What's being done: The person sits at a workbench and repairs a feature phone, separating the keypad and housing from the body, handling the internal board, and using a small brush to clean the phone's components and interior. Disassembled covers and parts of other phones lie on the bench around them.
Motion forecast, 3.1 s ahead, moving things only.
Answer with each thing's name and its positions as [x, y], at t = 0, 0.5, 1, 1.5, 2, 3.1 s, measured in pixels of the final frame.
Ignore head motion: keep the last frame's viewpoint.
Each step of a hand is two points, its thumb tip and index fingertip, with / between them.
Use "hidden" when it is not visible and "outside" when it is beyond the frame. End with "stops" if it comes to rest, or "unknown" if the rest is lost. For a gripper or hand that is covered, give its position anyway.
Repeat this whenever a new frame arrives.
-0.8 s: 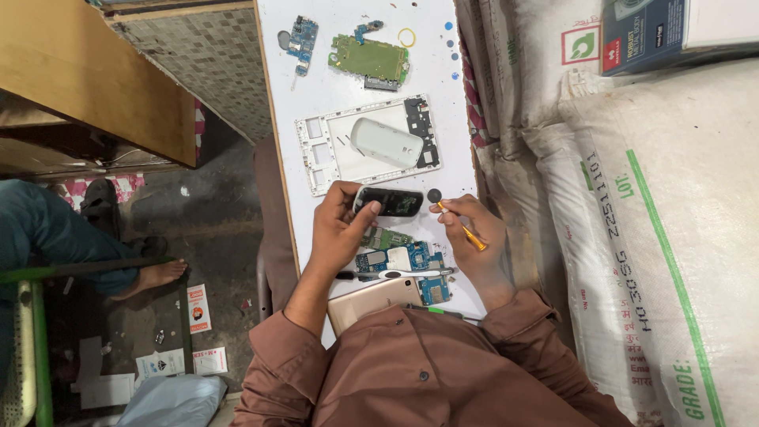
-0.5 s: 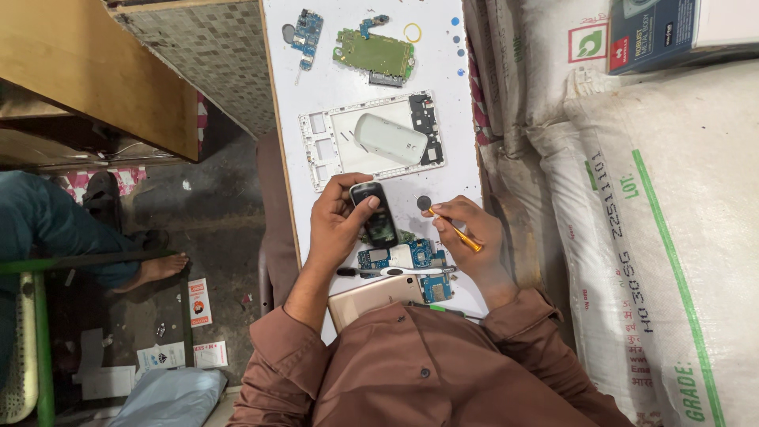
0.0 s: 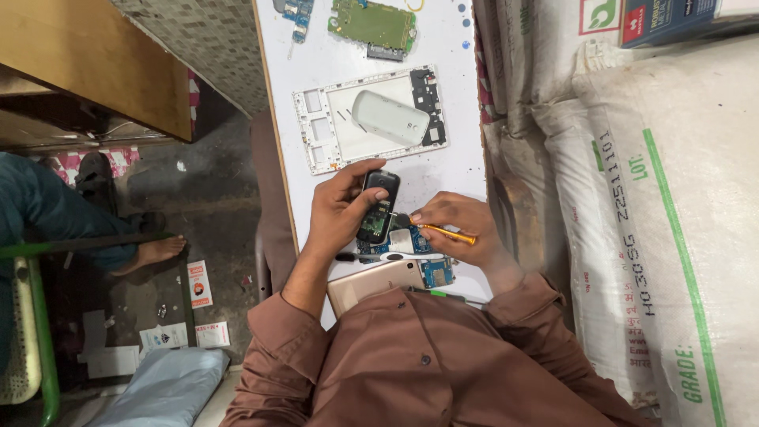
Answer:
orange screwdriver with a black disc at its tip: [444, 231] [445, 230] [451, 223] [455, 213] stops
right hand: [423, 232]/[417, 218] [425, 229]/[421, 218] [428, 220]/[425, 212] [432, 212]/[429, 202] stops

